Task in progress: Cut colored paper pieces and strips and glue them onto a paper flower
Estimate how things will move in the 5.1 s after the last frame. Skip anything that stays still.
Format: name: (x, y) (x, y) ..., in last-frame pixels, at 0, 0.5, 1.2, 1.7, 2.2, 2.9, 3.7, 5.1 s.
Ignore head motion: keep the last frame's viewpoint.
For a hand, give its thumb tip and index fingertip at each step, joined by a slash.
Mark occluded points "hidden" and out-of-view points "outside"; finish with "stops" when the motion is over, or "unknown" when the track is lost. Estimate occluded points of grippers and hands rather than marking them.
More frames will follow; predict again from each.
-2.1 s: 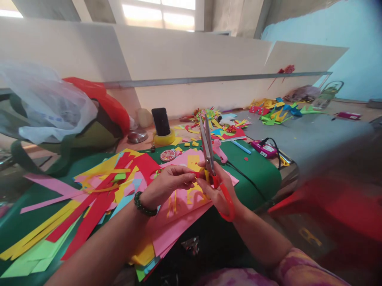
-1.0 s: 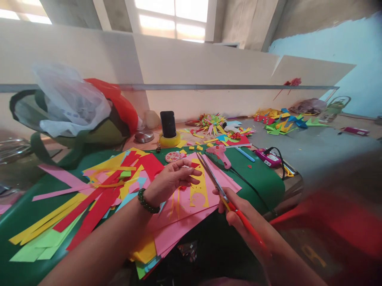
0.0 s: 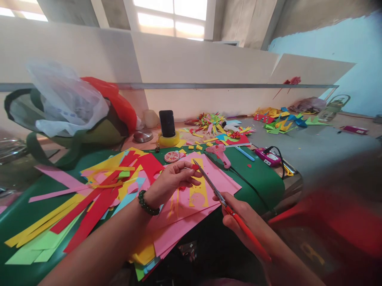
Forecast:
red-handled scissors: (225, 204) (225, 204) (217, 186) (233, 197) (229, 206) (232, 201) (237, 215) (224, 178)
small red paper piece: (195, 167) (195, 167) (205, 195) (198, 175) (197, 174) (197, 175) (197, 184) (199, 184)
left hand: (199, 169)/(195, 170) (200, 170)/(194, 171) (211, 201)/(203, 199) (202, 176)/(194, 176) (203, 174)/(196, 175) (202, 174)/(194, 175) (202, 188)/(197, 190) (197, 186)/(202, 182)
right hand: (225, 218)/(210, 202) (224, 214)/(212, 204) (207, 196)/(205, 179) (241, 226)/(218, 193) (234, 225)/(216, 210) (235, 221)/(218, 207) (253, 242)/(232, 229) (224, 183)/(222, 177)

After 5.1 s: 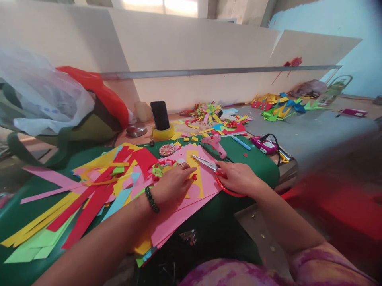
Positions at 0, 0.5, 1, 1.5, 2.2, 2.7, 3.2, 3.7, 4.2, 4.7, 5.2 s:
small red paper piece: (195, 176) (189, 168) (183, 159) (184, 158) (184, 157) (181, 155) (183, 157) stops
left hand: (192, 178)/(198, 174) (194, 174)/(195, 179) (184, 159)/(182, 164) (184, 159)/(182, 162) (186, 153)/(181, 159) (184, 154)/(178, 157) (187, 156)/(182, 160) (187, 157)/(182, 159) (189, 159)/(182, 160) (186, 159)/(181, 159) (186, 160)/(183, 160)
right hand: (219, 174)/(217, 167) (215, 169)/(212, 165) (183, 161)/(184, 155) (185, 160)/(184, 154) (185, 161)/(184, 150) (186, 149)/(186, 143) (182, 158)/(182, 149) (183, 156)/(183, 148) (183, 157)/(181, 146) (210, 169)/(205, 167) (222, 177)/(219, 164)

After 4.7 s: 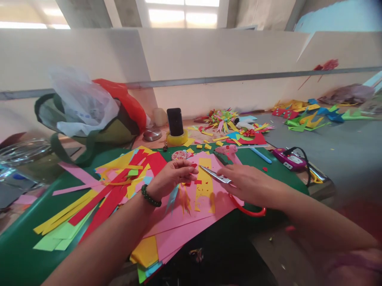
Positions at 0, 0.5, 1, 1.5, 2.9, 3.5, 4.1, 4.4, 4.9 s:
red-handled scissors: (232, 184) (235, 183) (241, 207) (235, 210) (243, 201) (231, 179) (245, 210) (241, 216) (241, 218)
small red paper piece: (194, 165) (195, 168) (198, 170) (199, 173) (204, 187) (209, 189) (204, 181) stops
left hand: (199, 169)/(194, 169) (198, 170)/(196, 170) (201, 174)/(198, 173) (202, 177)/(201, 175) (208, 187)/(204, 186) (213, 198)/(208, 191) (207, 183)/(201, 180) stops
right hand: (224, 183)/(218, 179) (237, 193)/(234, 177) (243, 231)/(230, 197) (238, 236)/(224, 209) (238, 211)/(228, 194) (211, 189)/(215, 171) (256, 248)/(225, 196) (257, 256)/(228, 213) (255, 260)/(232, 224)

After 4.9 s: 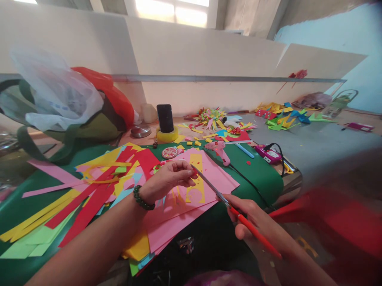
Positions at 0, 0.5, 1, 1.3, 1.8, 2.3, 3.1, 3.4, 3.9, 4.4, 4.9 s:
red-handled scissors: (228, 205) (227, 205) (232, 206) (233, 206) (235, 206) (240, 198) (226, 205) (228, 202) (218, 175) stops
small red paper piece: (195, 172) (195, 171) (195, 176) (195, 177) (195, 177) (194, 177) (194, 171) (194, 170) (190, 165) (181, 157) (184, 158)
left hand: (197, 172)/(192, 173) (198, 171)/(191, 173) (198, 177)/(193, 178) (198, 178)/(192, 179) (197, 179)/(192, 180) (197, 176)/(190, 174) (197, 174)/(190, 173) (196, 171)/(189, 171) (193, 167)/(186, 167) (186, 159)/(180, 161) (187, 158)/(180, 161)
right hand: (240, 237)/(220, 212) (241, 230)/(220, 214) (233, 243)/(219, 205) (227, 238)/(221, 205) (233, 247)/(222, 206) (253, 230)/(224, 198) (241, 233)/(217, 210) (240, 229)/(218, 206) (220, 181)/(217, 172) (180, 156)/(184, 159) (182, 158)/(183, 152)

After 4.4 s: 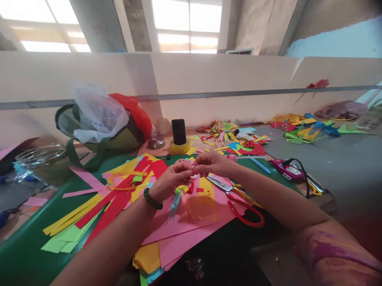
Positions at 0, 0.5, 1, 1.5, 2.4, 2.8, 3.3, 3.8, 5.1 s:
red-handled scissors: (232, 191) (232, 191) (232, 191) (232, 191) (232, 191) (232, 191) (231, 191) (277, 203) outside
small red paper piece: (193, 170) (196, 170) (195, 169) (195, 167) (196, 170) (194, 171) (199, 168) (218, 220) (240, 243)
left hand: (198, 172)/(192, 173) (199, 171)/(192, 173) (202, 172)/(198, 168) (201, 171)/(200, 170) (200, 172)/(193, 173) (202, 179)/(195, 177) (203, 171)/(195, 167) (223, 220)/(210, 214) (258, 259)/(233, 240)
right hand: (192, 169)/(196, 171) (194, 170)/(196, 164) (198, 167)/(197, 158) (196, 166)/(195, 156) (197, 168)/(193, 156) (195, 171)/(188, 159) (238, 202)/(233, 193) (283, 232)/(268, 191) outside/(241, 260)

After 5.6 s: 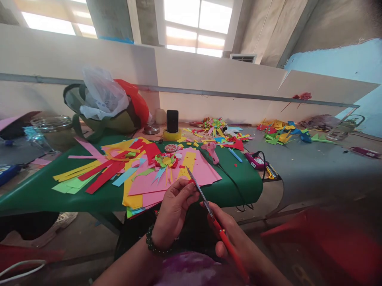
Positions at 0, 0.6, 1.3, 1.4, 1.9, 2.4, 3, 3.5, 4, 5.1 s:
red-handled scissors: (211, 214) (212, 216) (213, 217) (213, 217) (213, 219) (213, 221) (212, 222) (212, 222) (213, 224) (224, 180)
small red paper piece: (192, 182) (192, 182) (193, 184) (193, 184) (193, 187) (191, 190) (188, 192) (187, 192) (185, 192) (184, 182)
left hand: (198, 184)/(191, 185) (198, 184)/(191, 185) (198, 185)/(192, 188) (198, 186)/(192, 188) (197, 188)/(191, 188) (195, 190)/(189, 192) (195, 193)/(186, 195) (194, 195)/(185, 195) (191, 197)/(184, 196) (187, 181)/(180, 181)
right hand: (220, 253)/(195, 201) (212, 248)/(195, 203) (206, 245)/(195, 208) (206, 244)/(195, 207) (221, 257)/(197, 210) (226, 267)/(196, 214) (206, 262)/(196, 218) (207, 247)/(197, 224) (205, 262)/(197, 230) (215, 190)/(214, 179)

